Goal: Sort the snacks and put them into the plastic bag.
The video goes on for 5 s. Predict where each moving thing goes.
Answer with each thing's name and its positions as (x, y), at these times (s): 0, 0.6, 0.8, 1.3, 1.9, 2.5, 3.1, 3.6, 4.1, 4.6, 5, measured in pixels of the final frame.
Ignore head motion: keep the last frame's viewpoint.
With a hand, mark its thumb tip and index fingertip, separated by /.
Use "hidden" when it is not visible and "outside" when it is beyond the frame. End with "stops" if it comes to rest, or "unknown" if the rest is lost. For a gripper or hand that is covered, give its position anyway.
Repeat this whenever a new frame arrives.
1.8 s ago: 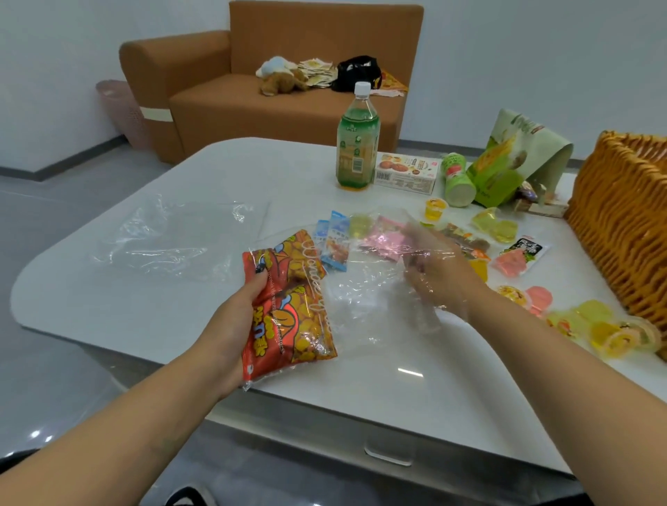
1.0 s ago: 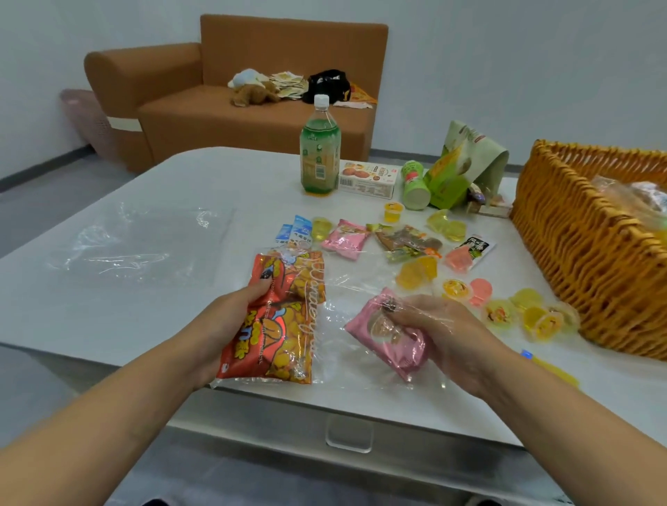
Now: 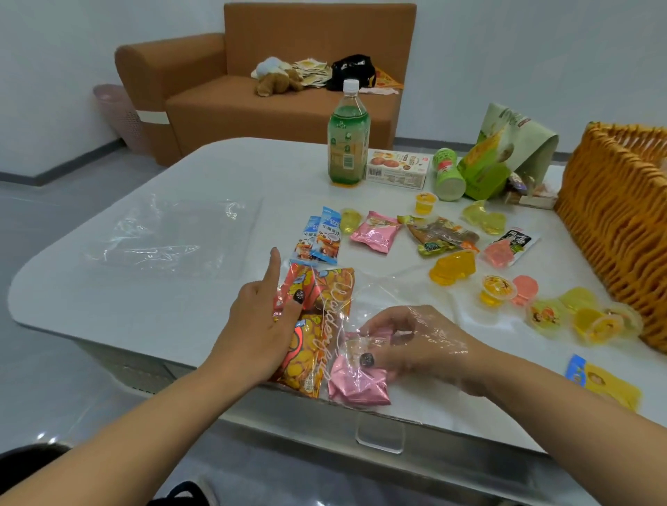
clear plastic bag with white lettering: (349, 334) (347, 319) (361, 320) (361, 320) (361, 320) (361, 320) (349, 316) (341, 325) (348, 326) stops
red and orange snack pack: (311, 329) (299, 317) (302, 323) (302, 323) (302, 323) (302, 323) (302, 323) (302, 323) (314, 308) (321, 307) (326, 307)
pink snack packet: (360, 370) (363, 350) stops
pink snack packet: (376, 232) (376, 232) (376, 232) (374, 232) (384, 231) (510, 255) (476, 338) (389, 321) (368, 328) (375, 300) (371, 302)
left hand: (299, 291)/(277, 243) (273, 284)/(280, 258) (269, 271)/(264, 240) (310, 217)/(308, 200) (333, 230)/(305, 217) (434, 261)/(419, 238) (417, 382)/(408, 348) (420, 403)/(417, 362) (322, 314)/(311, 259) (324, 309)/(314, 260) (341, 314)/(317, 255)
right hand: (368, 365)/(363, 341) (410, 302)/(401, 312) (442, 240)/(434, 251) (368, 222)/(404, 219) (375, 231)/(396, 207) (498, 252)/(519, 240) (479, 331)/(472, 331) (398, 321)/(403, 321) (380, 356)/(379, 332) (356, 311)/(376, 291) (371, 349)/(377, 299)

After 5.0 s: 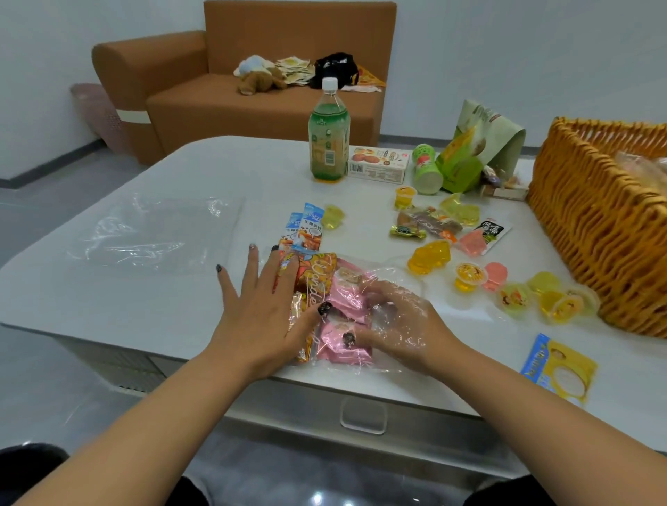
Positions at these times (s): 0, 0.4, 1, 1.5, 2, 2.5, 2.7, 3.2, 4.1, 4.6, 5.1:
clear plastic bag with white lettering: (331, 311) (332, 311) (341, 306) (350, 318) (350, 318) (350, 318) (350, 318) (327, 304) (341, 303) (331, 307) (327, 307)
red and orange snack pack: (307, 297) (316, 285) (315, 281) (273, 288) (273, 288) (273, 288) (273, 288) (273, 288) (314, 288) (315, 304) (309, 296)
pink snack packet: (348, 290) (351, 292) (367, 267) stops
clear and orange packet of brown snack: (438, 223) (438, 223) (438, 223) (430, 214) (423, 220) (376, 225) (389, 253) (494, 340) (423, 303) (360, 291) (357, 277)
left hand: (319, 302)/(297, 248) (336, 304)/(321, 254) (329, 291)/(316, 251) (365, 242)/(350, 217) (370, 241)/(360, 222) (338, 211)/(382, 242) (370, 230)/(399, 246) (451, 288)/(456, 292) (329, 269)/(326, 254) (333, 285)/(325, 250) (333, 291)/(319, 246)
right hand: (351, 336)/(357, 288) (347, 322)/(354, 291) (412, 284)/(395, 272) (423, 220)/(439, 200) (440, 234)/(440, 235) (424, 225)/(413, 216) (421, 278)/(410, 261) (491, 330)/(478, 295) (437, 299)/(437, 290) (376, 287)/(386, 290) (368, 278)/(378, 278)

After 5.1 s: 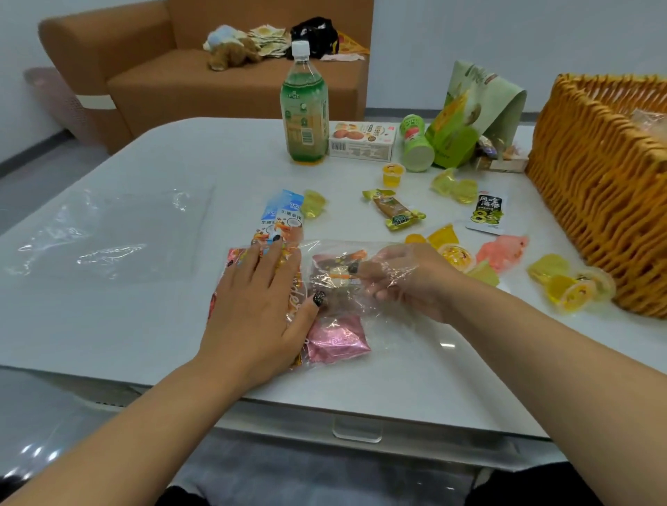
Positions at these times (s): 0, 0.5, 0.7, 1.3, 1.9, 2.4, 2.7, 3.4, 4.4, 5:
clear and orange packet of brown snack: (336, 282) (331, 287) (333, 284) (325, 294) stops
black and white seaweed snack packet: (487, 211) (487, 211) (487, 211) (487, 205) (469, 173) (448, 286) (418, 306) (347, 276) (318, 307) (320, 301)
left hand: (311, 297)/(295, 242) (312, 297)/(300, 246) (315, 294)/(304, 247) (310, 286)/(305, 243) (304, 285)/(301, 237) (292, 297)/(290, 244) (298, 297)/(293, 247) (299, 303)/(299, 253) (295, 302)/(298, 255) (296, 300)/(303, 260)
right hand: (354, 274)/(365, 274) (338, 287)/(350, 289) (343, 263)/(357, 280) (468, 207)/(503, 194) (486, 193)/(486, 166) (477, 296)/(462, 280) (440, 317)/(430, 302) (384, 289)/(385, 281) (332, 341)/(342, 336) (319, 353)/(299, 330)

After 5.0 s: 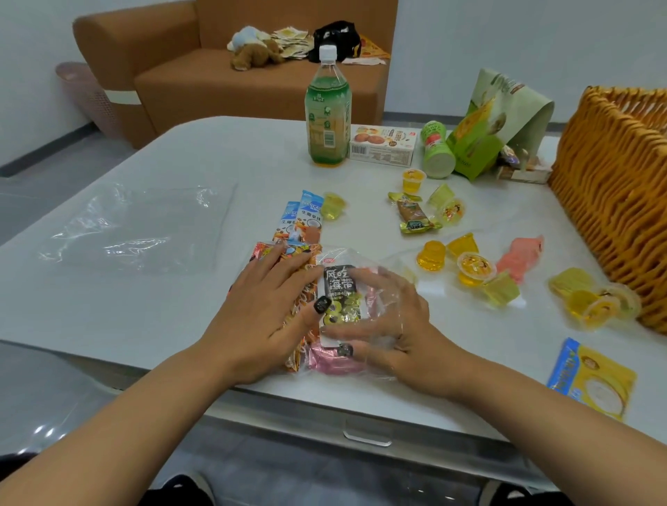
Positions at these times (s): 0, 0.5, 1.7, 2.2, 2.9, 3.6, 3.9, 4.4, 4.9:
clear plastic bag with white lettering: (325, 311) (326, 310) (322, 310) (329, 308) (330, 304) (331, 298) (334, 299) (334, 296) (336, 302)
red and orange snack pack: (297, 308) (294, 331) (294, 305) (296, 306) (295, 302) (297, 298) stops
black and white seaweed snack packet: (342, 303) (336, 325) (336, 313) stops
green and gold snack packet: (413, 213) (413, 213) (398, 196) (494, 314) (393, 300) (384, 299) (366, 296) (352, 285) (381, 293)
left hand: (319, 301)/(324, 261) (314, 289)/(322, 260) (305, 289)/(306, 240) (302, 284)/(304, 239) (302, 283)/(302, 241) (307, 281)/(305, 239) (308, 283)/(306, 239) (313, 297)/(337, 266) (316, 300)/(337, 264)
right hand: (339, 354)/(320, 330) (370, 327)/(342, 297) (397, 200)/(417, 172) (490, 303)/(480, 310) (397, 298)/(397, 298) (402, 310)/(385, 302) (381, 303)/(378, 299) (355, 284)/(356, 287) (552, 334)/(564, 323)

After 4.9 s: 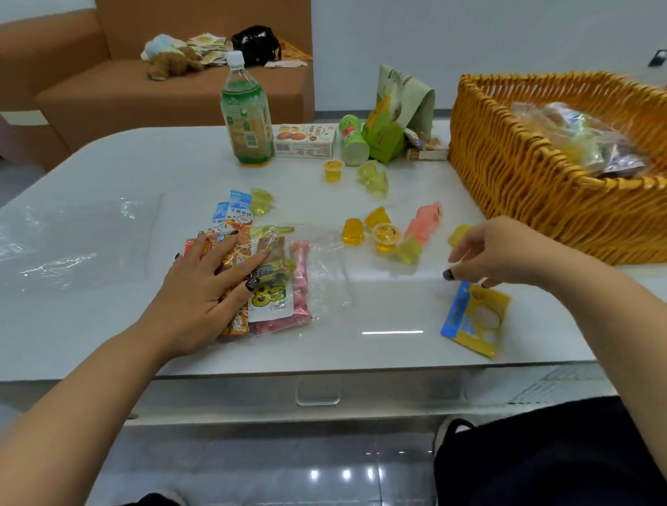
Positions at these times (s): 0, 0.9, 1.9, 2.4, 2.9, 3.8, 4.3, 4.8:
clear plastic bag with white lettering: (266, 282) (267, 282) (250, 287) (256, 281) (269, 221) (317, 314) stops
red and orange snack pack: (231, 282) (235, 280) (194, 291) (207, 293) (246, 313) (316, 350) stops
pink snack packet: (287, 319) (287, 319) (287, 319) hidden hidden (291, 279) (282, 286) (281, 285)
pink snack packet: (300, 261) (300, 261) hidden hidden hidden (353, 267) (342, 271) (340, 270)
yellow and blue snack packet: (476, 317) (359, 256) (278, 284) (274, 264) hidden hidden hidden hidden
left hand: (246, 282)/(264, 249) (248, 282)/(264, 250) (290, 323)/(276, 261) (301, 303)/(312, 285) (247, 184)/(277, 165) (256, 239)/(264, 230) (243, 248)/(263, 238) (231, 224)/(263, 253)
right hand: (445, 277)/(455, 267) (374, 252)/(374, 225) (284, 251)/(292, 254) (373, 244)/(359, 240) (337, 196)/(338, 198) (350, 223)/(356, 240) (350, 217)/(342, 221) (349, 206)/(342, 221)

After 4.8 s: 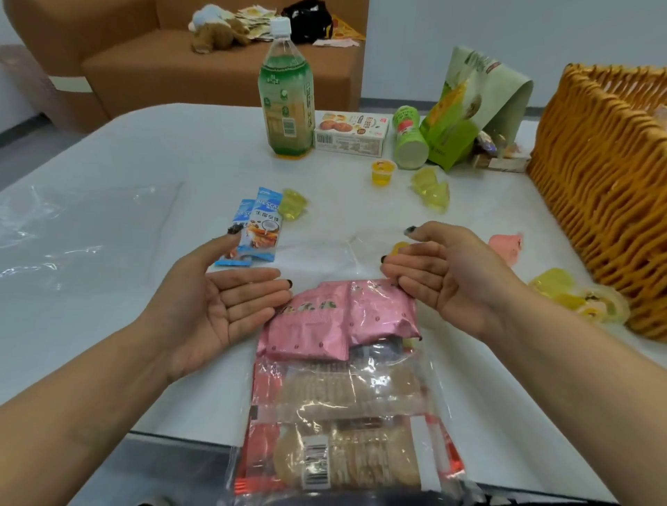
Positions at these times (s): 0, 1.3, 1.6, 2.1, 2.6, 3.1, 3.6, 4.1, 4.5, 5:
clear plastic bag with white lettering: (344, 381) (350, 406) (350, 408) (358, 412) (312, 470) (552, 383) hidden outside outside outside
red and orange snack pack: (344, 428) (356, 444) (359, 445) (363, 452) outside (479, 440) outside hidden hidden hidden
pink snack packet: (304, 326) (296, 354) (302, 356) (298, 367) (292, 441) hidden hidden outside outside outside
pink snack packet: (381, 311) (376, 325) (378, 324) (385, 331) (406, 432) outside outside outside outside hidden
left hand: (250, 241)/(286, 281) (248, 353)/(254, 336) (250, 357)/(256, 356) (269, 349)/(259, 333) (262, 338)/(258, 338) (583, 189)/(571, 117) outside outside outside outside
right hand: (406, 232)/(393, 250) (421, 313)/(401, 312) (404, 316)/(397, 319) (338, 354)/(327, 329) (348, 467)/(335, 396) (633, 446)/(565, 322) outside outside outside outside

